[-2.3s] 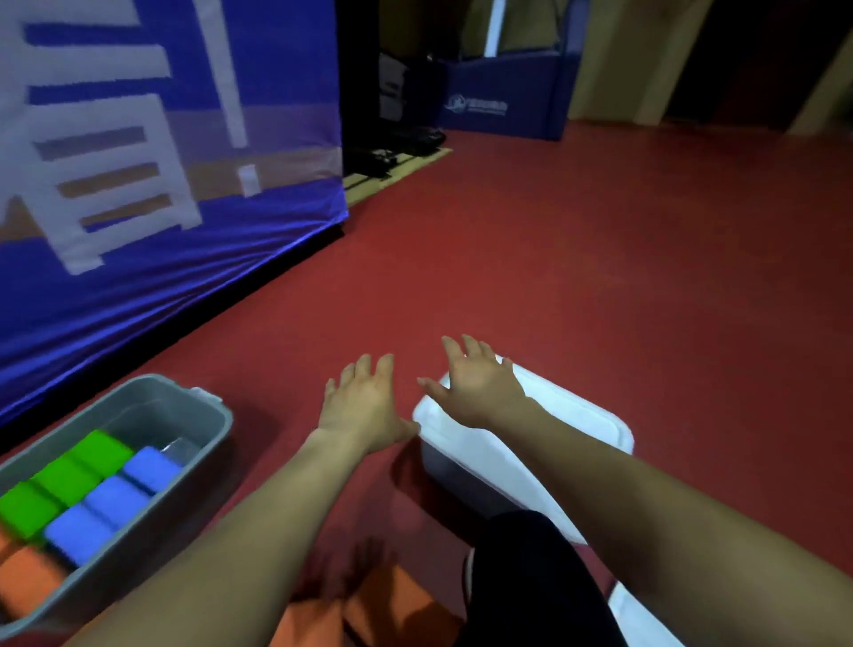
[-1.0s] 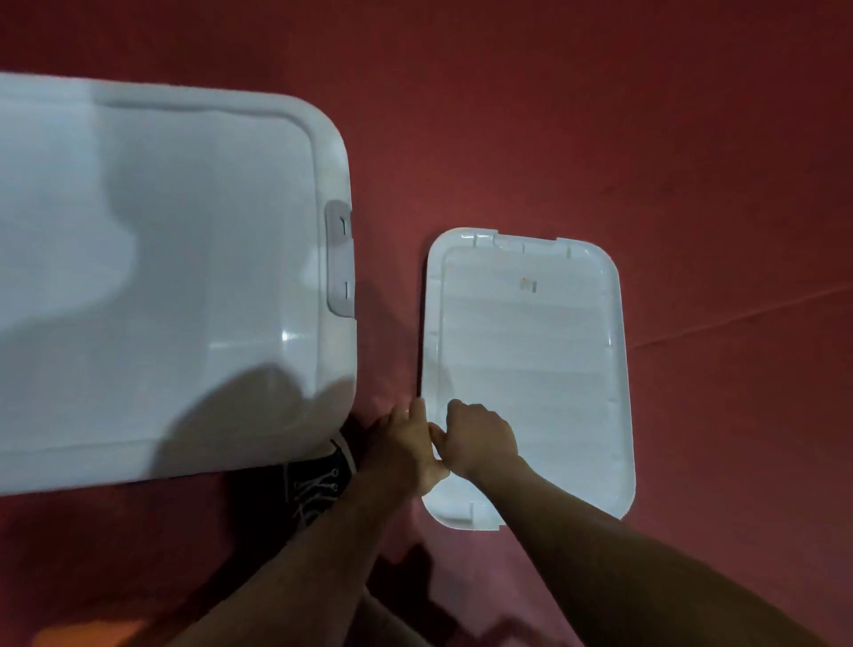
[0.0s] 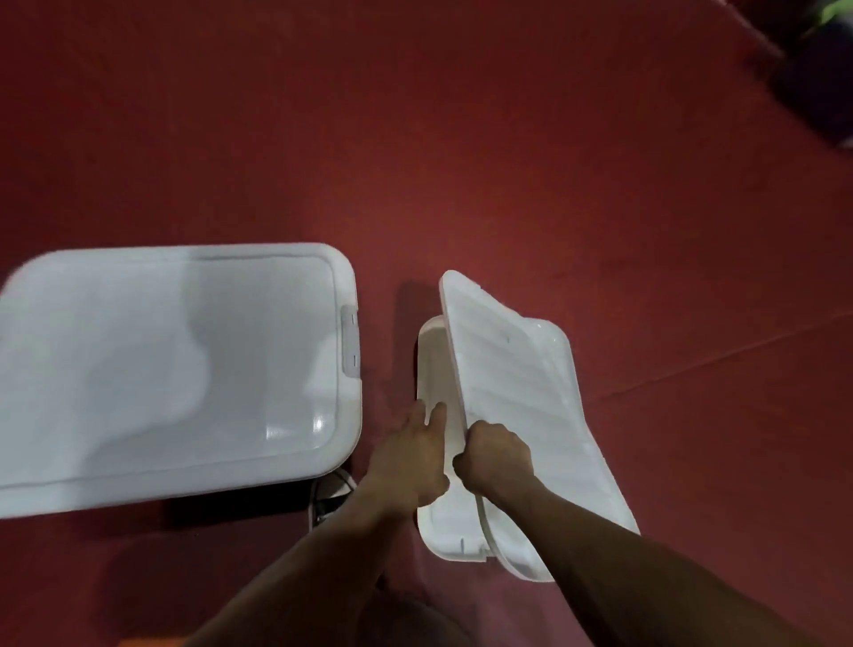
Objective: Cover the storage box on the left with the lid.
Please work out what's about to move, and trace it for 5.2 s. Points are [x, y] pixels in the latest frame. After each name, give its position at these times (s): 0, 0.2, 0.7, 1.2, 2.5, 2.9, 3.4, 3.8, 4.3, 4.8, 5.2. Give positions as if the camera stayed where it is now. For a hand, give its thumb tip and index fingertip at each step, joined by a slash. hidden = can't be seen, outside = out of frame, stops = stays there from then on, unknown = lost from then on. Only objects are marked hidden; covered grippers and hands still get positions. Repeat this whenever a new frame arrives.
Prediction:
white plastic box lid: [526, 420] [581, 420] hidden hidden hidden hidden hidden hidden outside outside outside
left hand: [442, 475]/[442, 400] [464, 463]/[480, 353] unknown
right hand: [466, 460]/[470, 451] [492, 478]/[504, 458] unknown

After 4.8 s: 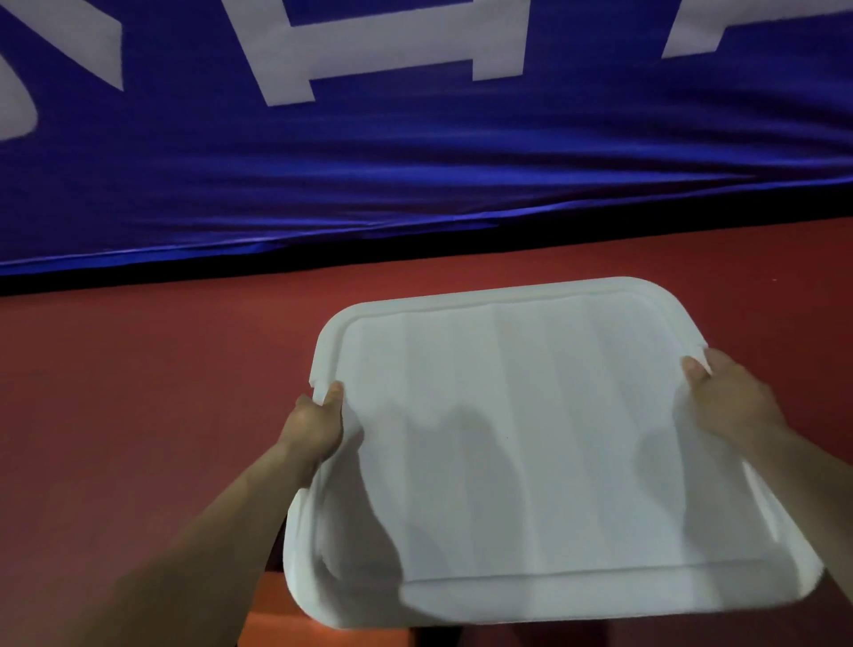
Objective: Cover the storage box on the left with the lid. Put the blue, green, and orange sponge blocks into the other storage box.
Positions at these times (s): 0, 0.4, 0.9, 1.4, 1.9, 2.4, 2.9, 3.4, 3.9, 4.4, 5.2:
white plastic box lid: [526, 447] [522, 447] [531, 444] [521, 440] [530, 413] stops
orange sponge block: [313, 630] [313, 630] [313, 630] [313, 630] [313, 630] [313, 630] [313, 630] [313, 630] [313, 630] [299, 615] outside
left hand: [334, 380]/[308, 402] [358, 386]/[332, 438] [341, 385]/[305, 417] [345, 389]/[296, 382] [335, 576]/[259, 462] unknown
right hand: [690, 360]/[704, 354] [690, 354]/[734, 351] [683, 359]/[744, 374] [675, 395]/[733, 378] outside/[719, 563] unknown

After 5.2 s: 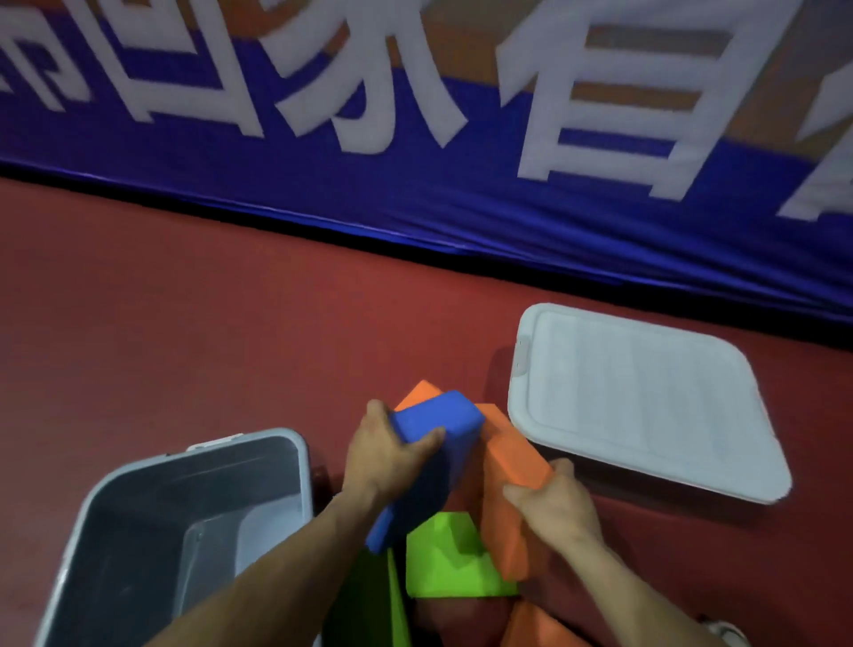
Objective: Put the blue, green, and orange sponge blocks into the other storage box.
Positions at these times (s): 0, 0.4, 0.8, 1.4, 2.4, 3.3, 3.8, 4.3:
blue sponge block: [426, 460] [451, 460] [507, 545] [469, 512] [309, 505] outside outside outside
orange sponge block: [510, 491] [557, 554] [608, 591] [579, 542] [372, 454] [145, 640] outside outside
left hand: [441, 428]/[393, 426] [461, 509]/[387, 493] [572, 638]/[484, 552] [499, 580]/[447, 550] [314, 540]/[243, 483] outside outside outside
right hand: [502, 489]/[540, 481] [532, 482]/[604, 489] [584, 525]/[673, 528] [568, 503]/[598, 472] [306, 467]/[360, 399] outside/[115, 601] outside/[191, 636] outside/[180, 645]

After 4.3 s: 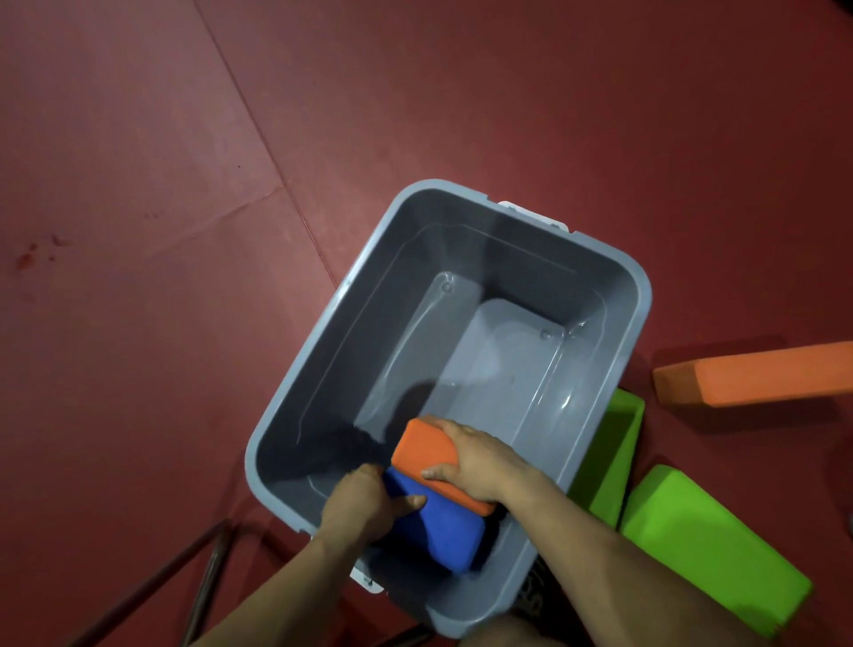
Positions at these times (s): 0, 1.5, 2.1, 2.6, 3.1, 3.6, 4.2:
green sponge block: [609, 456] [609, 456] [598, 448] [615, 471] [783, 525] hidden hidden
green sponge block: [716, 550] [716, 550] [699, 558] [702, 565] [813, 633] outside hidden
left hand: [424, 498]/[387, 480] [721, 542]/[686, 440] [628, 457]/[562, 390] [650, 434]/[581, 403] [790, 530]/[748, 463] unknown
right hand: [421, 474]/[430, 415] [761, 551]/[802, 521] [662, 499]/[698, 467] [670, 506]/[693, 484] [803, 601]/outside outside unknown

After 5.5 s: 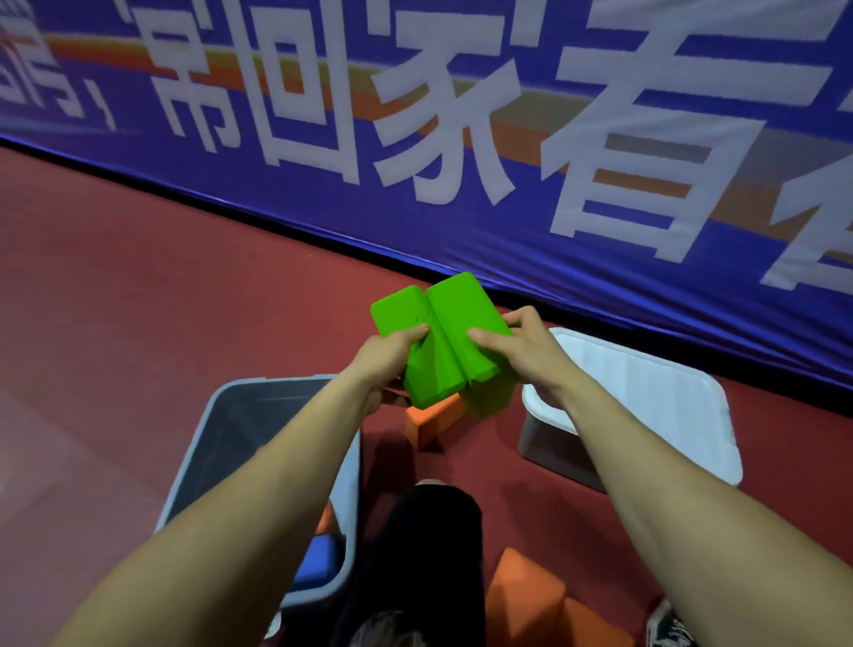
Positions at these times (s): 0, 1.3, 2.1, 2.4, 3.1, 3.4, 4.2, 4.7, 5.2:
green sponge block: [417, 345] [159, 479] [166, 511] [168, 516] [193, 532] [200, 537] [198, 559] [212, 551] [212, 551]
green sponge block: [473, 336] [177, 440] [188, 477] [189, 480] [207, 508] [206, 516] [198, 547] [223, 520] [223, 520]
left hand: [431, 327]/[425, 349] [157, 466]/[160, 468] [166, 499]/[164, 501] [164, 506]/[165, 511] [195, 525]/[194, 539] [201, 524]/[157, 568] [198, 556]/[100, 588] [206, 550]/[113, 588] [223, 504]/[140, 505]
right hand: [463, 334]/[496, 328] [178, 441]/[176, 420] [194, 473]/[191, 454] [190, 475]/[188, 460] [210, 498]/[206, 486] [208, 502]/[202, 489] [199, 536]/[191, 505] [210, 527]/[219, 486] [224, 484]/[231, 440]

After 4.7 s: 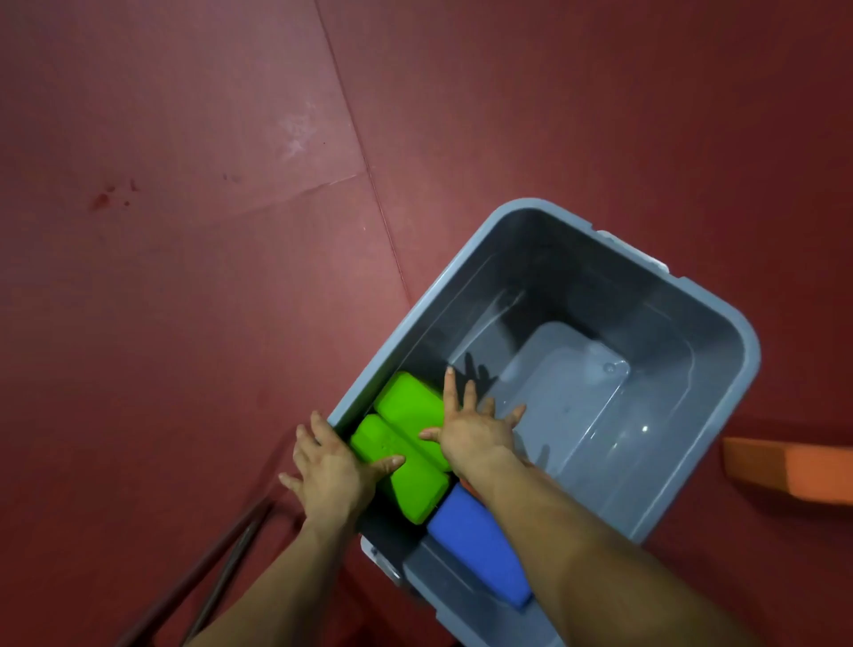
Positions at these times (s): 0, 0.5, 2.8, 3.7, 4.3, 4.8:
orange sponge block: [797, 470] [797, 470] [833, 515] outside outside outside
left hand: [405, 456]/[312, 416] [447, 457]/[357, 376] outside/[833, 488] outside outside unknown
right hand: [421, 424]/[454, 367] [462, 438]/[506, 357] outside outside outside unknown

